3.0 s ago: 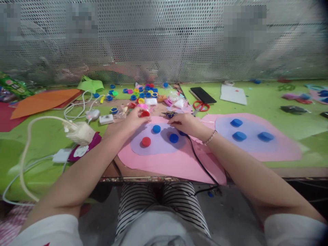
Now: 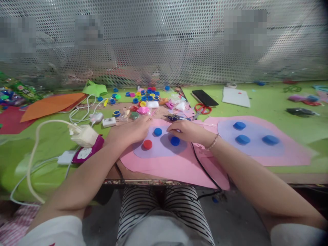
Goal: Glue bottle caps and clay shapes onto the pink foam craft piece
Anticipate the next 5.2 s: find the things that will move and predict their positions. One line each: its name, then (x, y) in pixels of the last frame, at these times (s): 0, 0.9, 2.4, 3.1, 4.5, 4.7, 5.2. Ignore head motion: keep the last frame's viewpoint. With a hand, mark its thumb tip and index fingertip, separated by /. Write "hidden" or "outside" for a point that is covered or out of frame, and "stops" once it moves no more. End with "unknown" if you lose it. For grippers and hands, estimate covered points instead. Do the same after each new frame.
left hand: (147, 128)/(152, 123) (161, 131)/(171, 123) (159, 127)/(156, 125) (162, 131)/(163, 129) (162, 133)/(165, 132) (164, 137)/(165, 132) (166, 136)/(164, 134)
right hand: (172, 131)/(167, 134) (166, 133)/(164, 111) (170, 128)/(165, 129) (169, 130)/(172, 127) (169, 129)/(166, 131) stops

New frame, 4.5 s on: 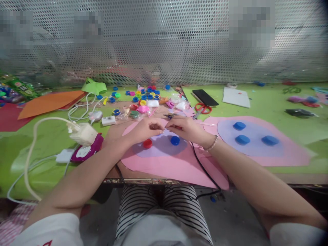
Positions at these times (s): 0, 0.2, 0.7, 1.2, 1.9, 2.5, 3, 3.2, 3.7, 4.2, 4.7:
right hand: (169, 128)/(166, 130) (169, 128)/(167, 130) (169, 128)/(168, 129) (168, 129)/(168, 130) (169, 129)/(167, 132) (169, 135)/(168, 139) (171, 127)/(170, 129) (171, 126)/(171, 127) (168, 133)/(167, 136) (168, 132)/(167, 135) (169, 126)/(169, 128)

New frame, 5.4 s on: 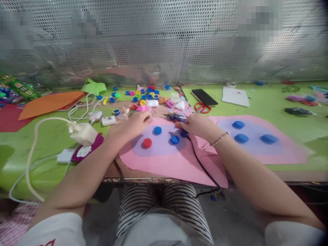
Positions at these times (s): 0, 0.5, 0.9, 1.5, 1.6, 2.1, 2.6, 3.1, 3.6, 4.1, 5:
red bottle cap: (144, 121) (144, 121) (144, 121) (144, 121) (144, 121) (145, 122) (142, 116) (139, 110) (143, 111) (144, 112) (146, 113)
blue hot glue gun: (180, 119) (180, 119) (179, 119) (179, 119) (179, 120) (179, 120) (179, 107) (183, 102) (185, 104) (180, 107) (180, 109)
left hand: (151, 119)/(150, 122) (141, 117)/(142, 121) (136, 120)/(134, 122) (123, 122)/(125, 116) (123, 121)/(125, 116) (144, 126)/(147, 120) unknown
right hand: (177, 123)/(188, 127) (178, 123)/(189, 125) (177, 126)/(185, 126) (179, 126)/(186, 127) (179, 127)/(185, 128) (179, 126)/(185, 128) (181, 120)/(184, 119) (179, 117)/(181, 110) (176, 114)/(182, 117) (174, 119)/(174, 121) (172, 120)/(174, 125)

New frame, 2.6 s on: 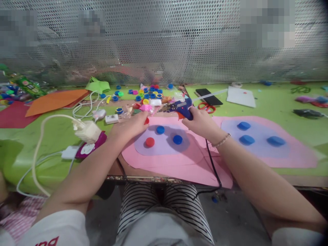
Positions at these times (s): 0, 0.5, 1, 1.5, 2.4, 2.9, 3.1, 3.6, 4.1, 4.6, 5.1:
red bottle cap: (145, 115) (143, 109) (147, 110) (148, 111) stops
blue hot glue gun: (183, 107) (187, 101) (191, 102) (185, 106) (184, 108) (183, 109) (183, 109) (182, 109) (182, 110) stops
right hand: (185, 119)/(187, 119) (183, 117)/(185, 110) (180, 114)/(186, 117) (178, 119)/(177, 120) (176, 119)/(178, 124) (175, 120)/(179, 125) (175, 121)/(179, 125) (175, 121)/(180, 125) (176, 122)/(180, 123) stops

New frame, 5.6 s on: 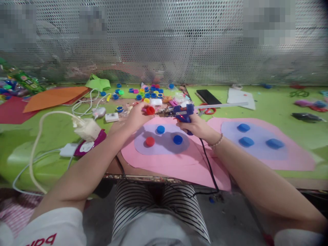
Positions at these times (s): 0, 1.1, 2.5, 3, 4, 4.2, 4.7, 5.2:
left hand: (154, 116)/(152, 108) (157, 119)/(153, 111) (157, 122)/(154, 113) stops

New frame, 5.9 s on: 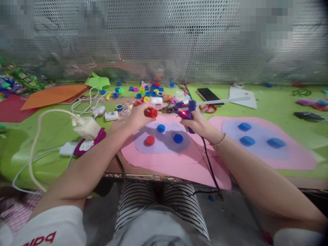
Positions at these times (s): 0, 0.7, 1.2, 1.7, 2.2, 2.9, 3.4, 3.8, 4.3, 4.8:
red bottle cap: (151, 113) (152, 113) (151, 111) (151, 110) (150, 108) (146, 103) (137, 98) (143, 119) (144, 122) (145, 123)
left hand: (156, 120)/(154, 110) (153, 118)/(156, 111) (156, 118)/(154, 108) (156, 117)/(153, 106) (155, 115)/(153, 105) (154, 108)/(149, 102) (143, 104)/(134, 97) (146, 123)/(141, 119) (148, 125)/(145, 119) unknown
right hand: (181, 123)/(186, 127) (182, 123)/(186, 127) (181, 121)/(186, 122) (180, 122)/(182, 122) stops

